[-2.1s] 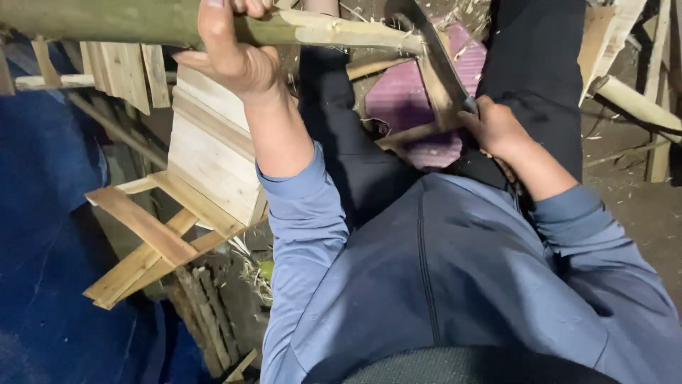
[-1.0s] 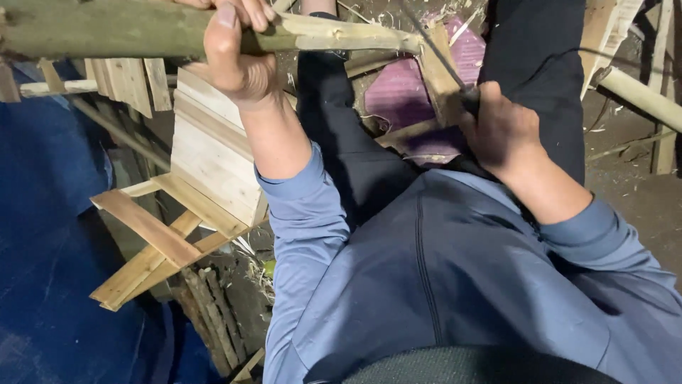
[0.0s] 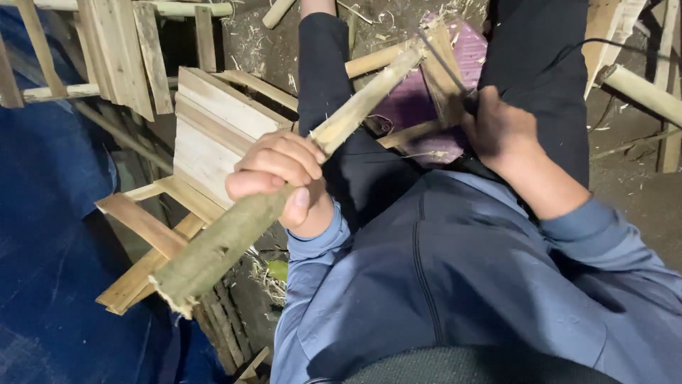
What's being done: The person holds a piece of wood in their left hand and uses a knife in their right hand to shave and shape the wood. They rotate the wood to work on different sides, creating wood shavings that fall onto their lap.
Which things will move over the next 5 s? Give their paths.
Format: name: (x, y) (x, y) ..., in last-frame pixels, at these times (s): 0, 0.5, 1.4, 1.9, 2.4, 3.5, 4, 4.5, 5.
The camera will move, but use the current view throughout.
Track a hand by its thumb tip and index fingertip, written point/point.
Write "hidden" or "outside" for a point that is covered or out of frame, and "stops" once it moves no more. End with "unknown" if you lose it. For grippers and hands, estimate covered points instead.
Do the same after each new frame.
partly peeled wooden stick: (304, 165) (305, 184) (276, 148) (251, 81) (241, 78) (246, 110) (263, 131) (265, 113) (252, 107)
curved dark knife: (451, 73) (454, 81) (454, 70) (439, 75) (449, 64) (437, 71) (432, 86) (439, 72) (442, 64)
left hand: (305, 191)/(282, 192) (313, 220)/(290, 209) (282, 140)/(265, 143) (231, 49)/(226, 60) (231, 38)/(230, 55) (230, 112)/(212, 108) (251, 151)/(229, 139) (241, 113)/(231, 120) (365, 74)/(352, 70)
right hand: (466, 113)/(487, 109) (459, 108)/(487, 110) (467, 108)/(477, 108) (443, 110)/(473, 106) (461, 106)/(485, 102) (455, 110)/(475, 108) (446, 119)/(470, 119) (454, 104)/(478, 104) (457, 102)/(476, 95)

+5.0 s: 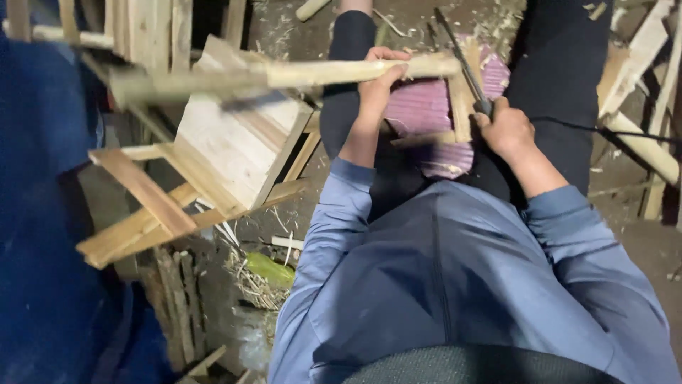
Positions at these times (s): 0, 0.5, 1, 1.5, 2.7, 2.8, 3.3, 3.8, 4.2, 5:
partly peeled wooden stick: (288, 76) (317, 82) (231, 110) (291, 78) (254, 57) (250, 58) (249, 71) (260, 70) (290, 69) (308, 73)
curved dark knife: (470, 77) (466, 80) (516, 67) (489, 77) (452, 87) (443, 95) (459, 85) (459, 94) (474, 79) (444, 96)
left hand: (403, 67)/(392, 60) (307, 61)/(322, 55) (303, 78)/(295, 49) (323, 52)/(326, 66) (221, 38)/(248, 52) (217, 39)/(247, 54) (214, 59)/(252, 63) (221, 51)/(224, 65) (229, 51)/(231, 66) (246, 58)/(241, 65)
right hand: (478, 114)/(496, 112) (478, 122)/(497, 117) (511, 112)/(528, 107) (495, 123)/(510, 121) (463, 127)/(479, 125) (457, 135)/(473, 129) (470, 122)/(486, 122) (470, 129)/(488, 126) (481, 114)/(498, 117) (459, 129)/(476, 122)

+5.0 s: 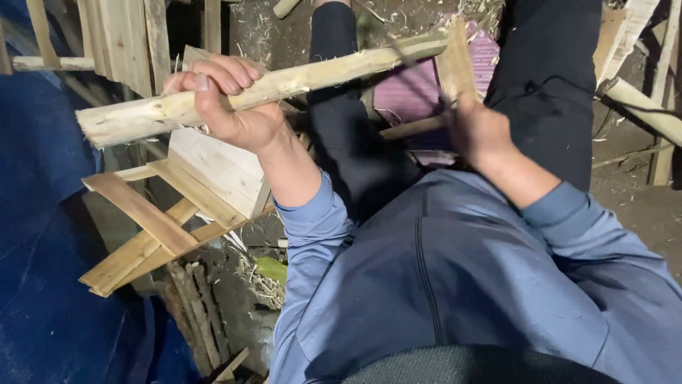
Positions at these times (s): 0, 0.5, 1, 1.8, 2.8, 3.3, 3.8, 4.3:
partly peeled wooden stick: (272, 86) (277, 79) (279, 77) (276, 83) (226, 78) (227, 70) (238, 67) (242, 72)
curved dark knife: (428, 83) (446, 72) (456, 64) (461, 64) (400, 81) (389, 90) (408, 76) (385, 102)
left hand: (204, 80)/(200, 87) (207, 72)/(205, 77) (206, 72)/(202, 74) (208, 87)/(199, 77) (200, 54)/(219, 77) (213, 50)/(196, 50) (220, 39)/(232, 59) (211, 43)/(196, 53)
right hand: (447, 116)/(465, 106) (458, 108)/(474, 99) (464, 102)/(480, 88) (467, 98)/(483, 92) (428, 124)/(443, 116) (429, 138)/(439, 114) (442, 124)/(452, 107) (437, 155)/(438, 137)

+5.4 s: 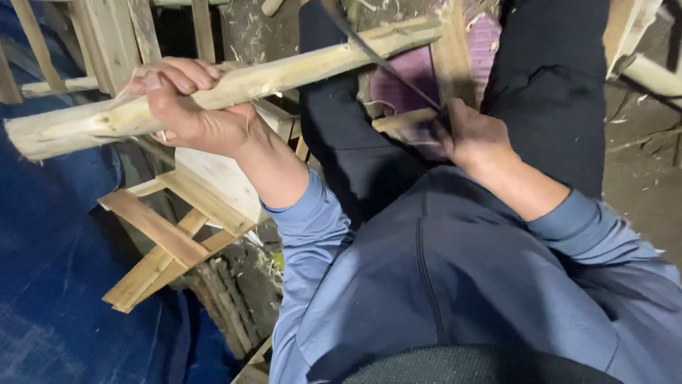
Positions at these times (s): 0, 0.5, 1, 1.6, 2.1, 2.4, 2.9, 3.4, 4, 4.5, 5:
partly peeled wooden stick: (245, 84) (249, 97) (258, 89) (257, 91) (256, 91) (259, 93) (260, 90) (265, 106) (290, 156) (275, 140) (284, 150)
curved dark knife: (405, 81) (406, 82) (429, 72) (445, 78) (423, 68) (425, 67) (446, 59) (456, 56) (450, 50) (447, 63) (446, 59)
left hand: (153, 76)/(158, 89) (166, 92)/(170, 107) (165, 85)/(161, 90) (165, 87)/(174, 101) (149, 91)/(179, 109) (157, 90)/(184, 114) (158, 85)/(175, 103) (161, 105)/(184, 122) (222, 158)/(190, 168) (233, 137)/(242, 151) (236, 160)/(245, 162)
right hand: (437, 126)/(454, 119) (437, 125)/(455, 124) (451, 112)/(467, 108) (456, 109)/(474, 99) (450, 110)/(465, 100) (446, 107)/(464, 101) (467, 97)/(480, 97) (469, 85)/(488, 89) (476, 98)/(481, 78) (456, 101)/(467, 86) (462, 97)/(467, 80)

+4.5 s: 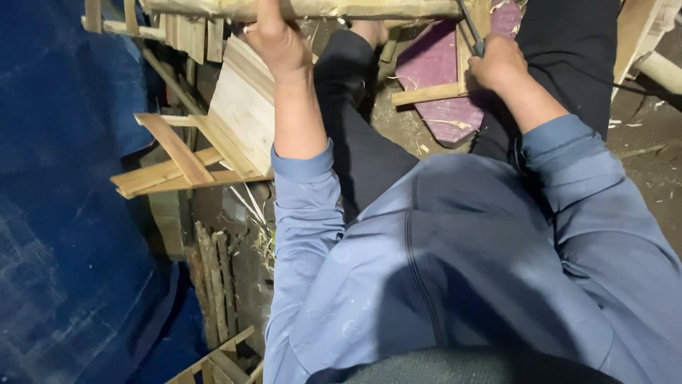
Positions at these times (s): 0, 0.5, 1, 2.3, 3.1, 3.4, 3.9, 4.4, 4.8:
partly peeled wooden stick: (304, 6) (309, 9) outside outside outside outside outside outside outside
curved dark knife: (470, 23) (469, 21) outside outside outside outside outside (434, 1) (407, 5)
left hand: outside/(274, 9) (268, 4)/(275, 8) outside outside outside outside outside outside outside
right hand: (473, 60)/(486, 51) (480, 58)/(487, 46) (483, 42)/(490, 41) outside outside (457, 36)/(463, 14) (445, 31)/(455, 27) (449, 38)/(454, 22) (444, 46)/(434, 18)

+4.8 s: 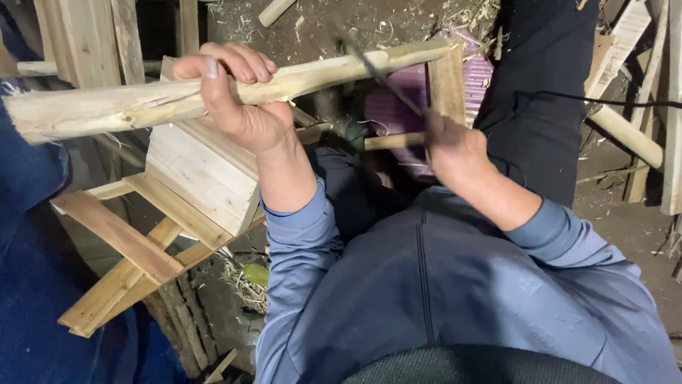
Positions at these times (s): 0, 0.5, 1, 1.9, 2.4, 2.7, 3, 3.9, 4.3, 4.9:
partly peeled wooden stick: (250, 90) (260, 88) (270, 89) (277, 86) (280, 89) (277, 98) (276, 101) (274, 91) (235, 96) (248, 95)
curved dark knife: (396, 90) (407, 80) (400, 89) (455, 59) (402, 78) (405, 86) (392, 98) (428, 76) (450, 49) (405, 78)
left hand: (214, 64)/(217, 74) (214, 64)/(214, 75) (215, 66)/(221, 81) (217, 60)/(223, 77) (235, 81)/(234, 85) (235, 88)/(238, 95) (232, 91)/(235, 98) (229, 79)/(232, 86) (226, 78)/(224, 85) (219, 73)/(221, 84)
right hand: (441, 136)/(429, 108) (443, 136)/(439, 94) (436, 138)/(434, 127) (471, 99)/(471, 91) (431, 132)/(438, 114) (431, 137)/(435, 124) (404, 153)/(424, 119) (447, 112)/(450, 95) (466, 109)/(472, 87) (441, 123)/(437, 106)

